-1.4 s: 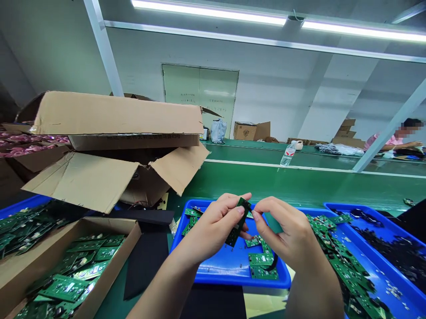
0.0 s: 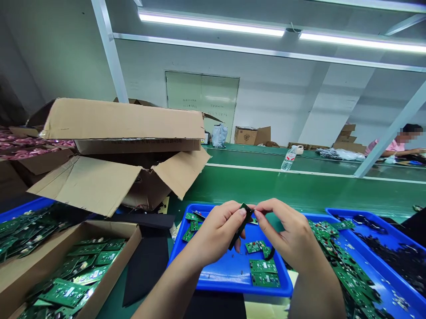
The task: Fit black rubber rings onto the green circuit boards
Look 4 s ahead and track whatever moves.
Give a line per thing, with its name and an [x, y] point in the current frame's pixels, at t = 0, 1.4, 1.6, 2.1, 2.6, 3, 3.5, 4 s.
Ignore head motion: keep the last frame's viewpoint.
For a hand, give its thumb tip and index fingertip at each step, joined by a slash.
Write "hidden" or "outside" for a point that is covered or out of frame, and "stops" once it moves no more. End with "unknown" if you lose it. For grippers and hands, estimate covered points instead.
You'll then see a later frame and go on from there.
small green circuit board: [240, 224] [251, 216] [248, 216] [245, 215] [239, 207] [236, 205] [240, 213] [241, 210]
black rubber strip: [270, 249] [262, 195] [263, 195] [261, 194] [257, 250] [266, 253] [274, 251] [281, 255]
left hand: [251, 209]/[249, 231] [250, 227]/[267, 205] [253, 232]/[261, 206] [256, 226]/[257, 208] [238, 210]/[248, 193] [244, 215]/[248, 190] [248, 231]/[250, 202] [249, 221]/[253, 199]
right hand: [259, 214]/[253, 217] [259, 214]/[253, 219] [260, 214]/[257, 221] [262, 218]/[254, 222] [259, 220]/[252, 226] [246, 223]/[245, 244] [244, 223]/[252, 244] [251, 227]/[258, 249]

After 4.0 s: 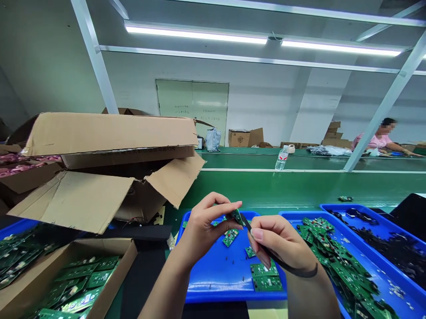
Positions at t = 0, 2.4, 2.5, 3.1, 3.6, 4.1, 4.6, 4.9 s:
small green circuit board: [236, 217] [237, 217] [237, 217] [237, 222] [248, 231] [241, 213] [241, 216] [240, 211]
black rubber strip: [278, 260] [254, 215] [257, 222] [267, 218] [259, 222] [257, 199] [263, 203] [263, 221]
left hand: [244, 228]/[247, 204] [240, 202]/[243, 204] [236, 199]/[242, 201] [240, 202]/[252, 208] [255, 218]/[253, 245] [245, 220]/[252, 196] [249, 224]/[253, 206] [245, 218]/[247, 200]
right hand: [247, 234]/[255, 255] [241, 215]/[242, 220] [246, 216]/[247, 229] [258, 211]/[253, 223] [263, 212]/[254, 215] [273, 208]/[271, 204] [259, 220]/[253, 225] [263, 220]/[250, 212]

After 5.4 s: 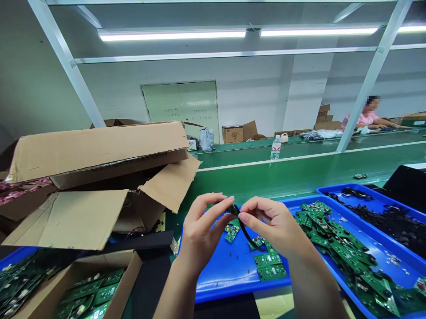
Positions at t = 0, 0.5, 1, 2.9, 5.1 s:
small green circuit board: [233, 211] [231, 214] [228, 214] [269, 201] hidden
black rubber strip: [246, 234] [253, 241] [250, 238] [270, 169] [242, 202]
left hand: [230, 214]/[236, 201] [234, 220]/[237, 203] [228, 221]/[232, 204] [245, 223]/[253, 212] unknown
right hand: [238, 216]/[239, 221] [239, 218]/[240, 224] [238, 220]/[235, 223] [279, 189]/[279, 171] [249, 219]/[245, 202]

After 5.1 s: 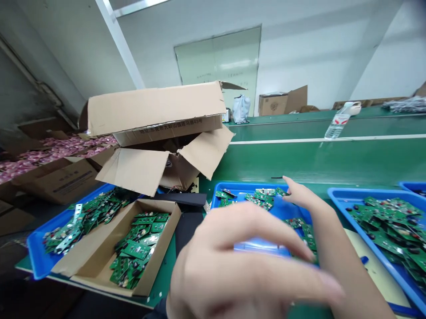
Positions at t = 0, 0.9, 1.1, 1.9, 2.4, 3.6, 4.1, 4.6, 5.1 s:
small green circuit board: hidden [318, 195] [321, 196] [274, 179] [291, 209] [264, 187] [256, 182] [268, 185] [252, 181]
black rubber strip: [278, 177] [342, 132] [342, 133] [296, 136] [294, 134] [288, 182] [280, 176] [289, 183] [300, 193]
right hand: [283, 196]/[281, 178] [326, 211]/[365, 141] [329, 212]/[360, 143] [305, 196]/[311, 144] [306, 180]/[305, 141] [304, 186]/[291, 184] [289, 179]/[289, 152] [286, 179]/[284, 180] [301, 187]/[297, 195]

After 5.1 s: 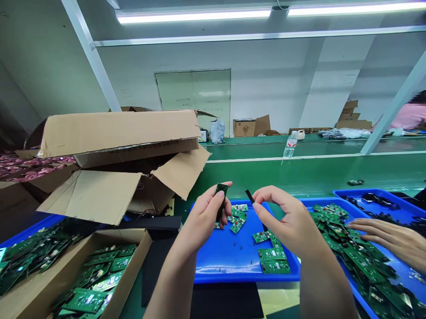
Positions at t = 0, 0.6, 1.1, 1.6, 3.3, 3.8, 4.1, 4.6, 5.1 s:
small green circuit board: [220, 201] [235, 213] [235, 213] [234, 212] hidden hidden hidden [239, 198] [243, 203]
black rubber strip: [256, 208] [244, 206] [244, 205] [243, 200] hidden hidden hidden [252, 206] [258, 225]
left hand: [230, 192]/[235, 187] [244, 204]/[254, 201] [244, 201]/[253, 208] [243, 196]/[241, 220] unknown

